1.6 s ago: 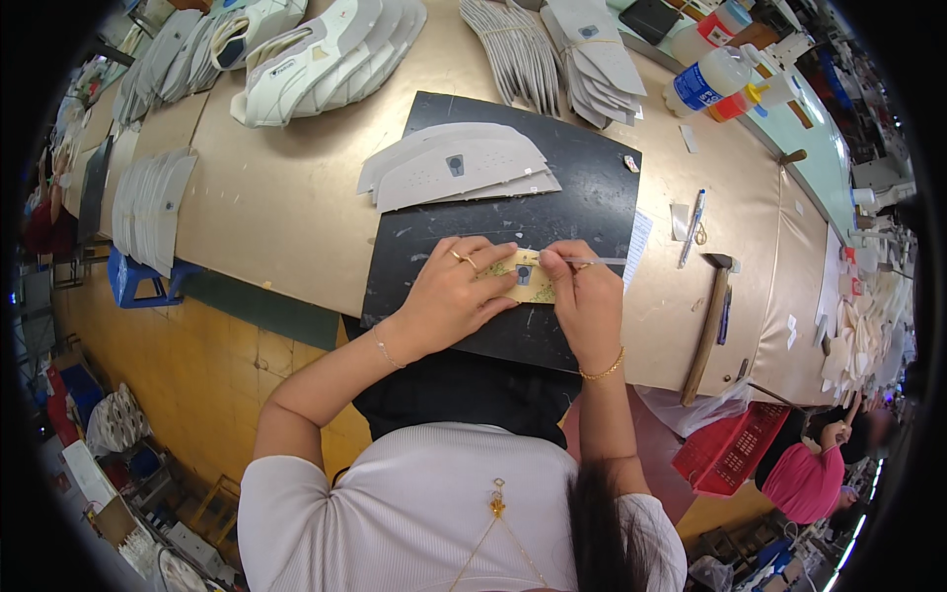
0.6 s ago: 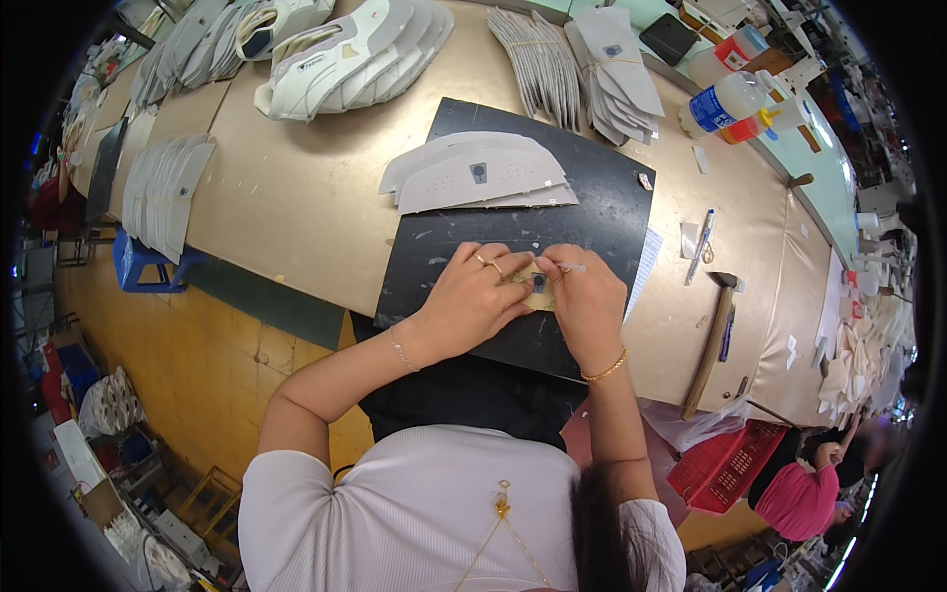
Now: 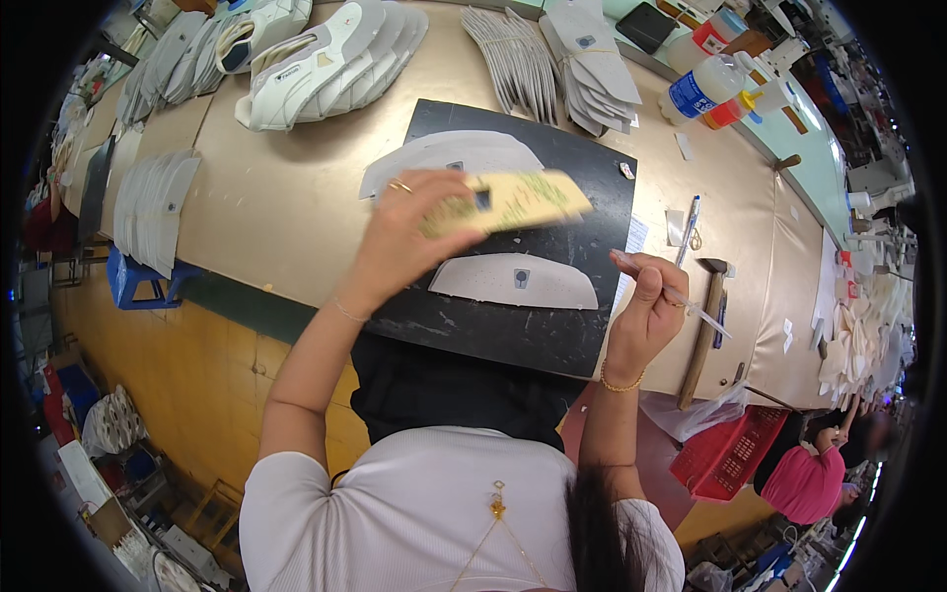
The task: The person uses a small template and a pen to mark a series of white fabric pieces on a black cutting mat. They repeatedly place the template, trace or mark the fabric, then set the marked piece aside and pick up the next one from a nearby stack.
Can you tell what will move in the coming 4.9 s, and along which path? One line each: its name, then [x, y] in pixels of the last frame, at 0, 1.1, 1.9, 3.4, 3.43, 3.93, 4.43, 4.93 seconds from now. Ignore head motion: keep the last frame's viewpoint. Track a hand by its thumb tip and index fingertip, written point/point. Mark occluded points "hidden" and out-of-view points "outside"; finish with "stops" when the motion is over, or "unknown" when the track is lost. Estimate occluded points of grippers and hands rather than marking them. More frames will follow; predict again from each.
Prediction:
yellow template with green print: [496, 203] [522, 283] stops
thin silver marking pen: [678, 297] [588, 266] [563, 261] [643, 308] [643, 308] [615, 296] [617, 291] [627, 303]
white fabric piece with dark emblem: [518, 280] hidden hidden hidden hidden [455, 171] [454, 172] [451, 165]
left hand: [474, 240]/[470, 202] [504, 308]/[509, 284] [506, 307]/[510, 286] [502, 312]/[506, 280] [501, 308]/[504, 275] [449, 195]/[421, 149] [453, 196]/[425, 151] [503, 322]/[504, 292]
right hand: [649, 267]/[633, 259] [545, 256]/[547, 259] [530, 251]/[537, 257] [605, 283]/[597, 278] [605, 284]/[597, 278] [590, 277]/[579, 275] [584, 271]/[576, 268] [593, 281]/[586, 276]

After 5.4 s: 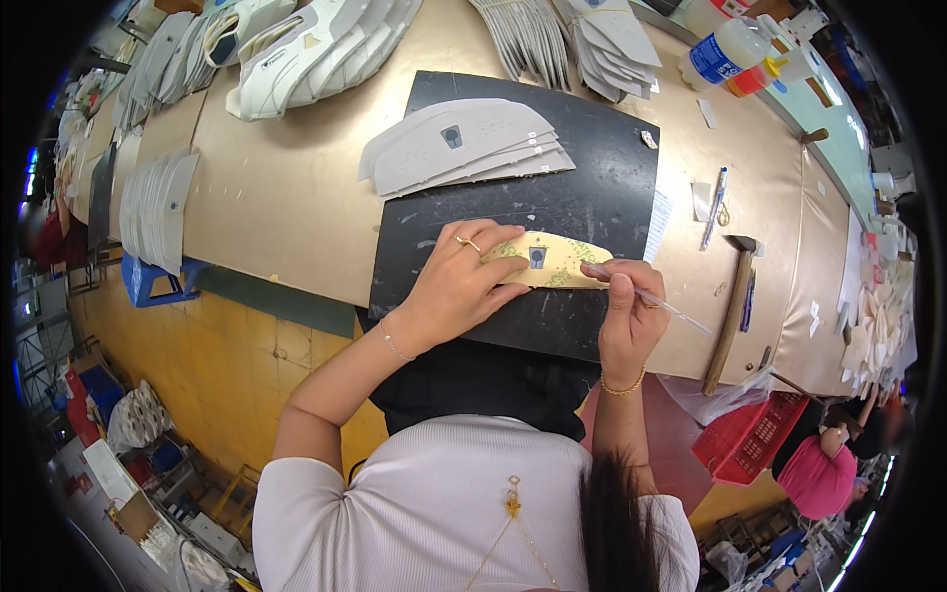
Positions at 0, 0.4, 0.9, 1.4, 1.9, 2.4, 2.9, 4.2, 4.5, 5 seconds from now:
yellow template with green print: [537, 260] [539, 262] [540, 263] [541, 262] [542, 260] [493, 156] [538, 259] [541, 262] [543, 262] [543, 250]
thin silver marking pen: [653, 299] [612, 264] [583, 241] [579, 236] [654, 262] [686, 295] [674, 295] [576, 233] [573, 232] [679, 263]
left hand: [518, 292]/[521, 267] [519, 291]/[523, 269] [524, 289]/[525, 271] [524, 291]/[525, 270] [522, 290]/[525, 259] [474, 206]/[469, 171] [517, 291]/[523, 265] [526, 288]/[525, 266] [528, 288]/[527, 266] [525, 276]/[525, 241]
right hand: [615, 273]/[607, 268] [570, 249]/[572, 254] [543, 236]/[553, 239] [542, 232]/[551, 234] [613, 234]/[602, 242] [658, 270]/[641, 263] [638, 269]/[623, 267] [539, 231]/[551, 234] [539, 229]/[553, 232] [634, 231]/[620, 236]

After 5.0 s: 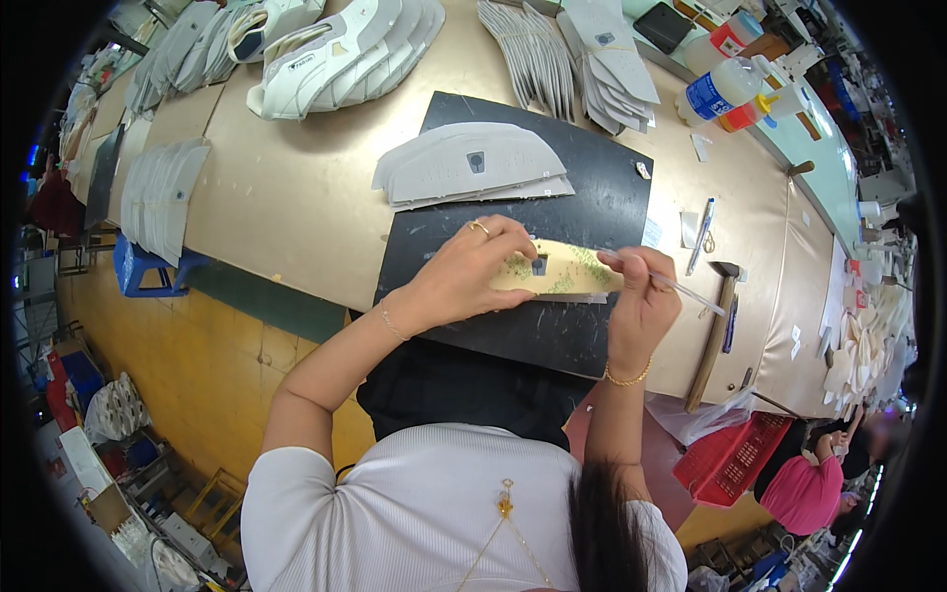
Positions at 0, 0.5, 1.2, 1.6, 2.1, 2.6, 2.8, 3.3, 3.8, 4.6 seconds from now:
yellow template with green print: [540, 268] [536, 270] [530, 275] [531, 276] [530, 278] [532, 277] [532, 277] [533, 277] [517, 234] [509, 249]
thin silver marking pen: [666, 283] [668, 296] [652, 298] [638, 292] [573, 246] [568, 248] [564, 249] [669, 283] [684, 305] [686, 307]
left hand: [521, 292]/[524, 259] [512, 292]/[518, 265] [510, 305]/[517, 276] [514, 305]/[517, 277] [517, 302]/[517, 280] [517, 302]/[518, 279] [518, 302]/[517, 280] [511, 301]/[518, 270] [497, 271]/[490, 226] [482, 273]/[489, 247]
right hand: [626, 253]/[613, 257] [632, 269]/[620, 269] [608, 271]/[601, 274] [593, 268]/[586, 275] [535, 247]/[545, 252] [531, 247]/[543, 250] [531, 247]/[542, 250] [629, 253]/[621, 258] [650, 274]/[639, 275] [657, 279]/[645, 280]

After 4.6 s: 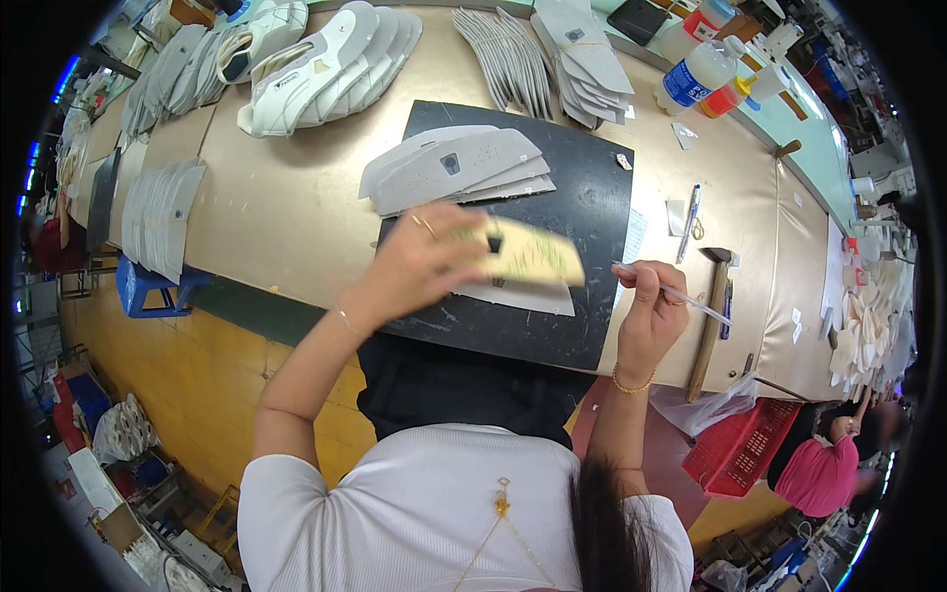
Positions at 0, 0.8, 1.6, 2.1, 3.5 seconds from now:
yellow template with green print: [496, 249] [503, 281] [503, 282] [505, 283] [525, 294]
thin silver marking pen: [675, 293] [633, 289] [549, 254] [539, 255] [710, 244]
left hand: [470, 274]/[476, 248] [484, 309]/[490, 283] [484, 305]/[484, 288] [486, 303]/[486, 286] [450, 196]/[437, 115]
right hand: [643, 267]/[632, 269] [586, 266]/[583, 272] [512, 253]/[519, 258] [503, 252]/[514, 256] [704, 234]/[705, 228]

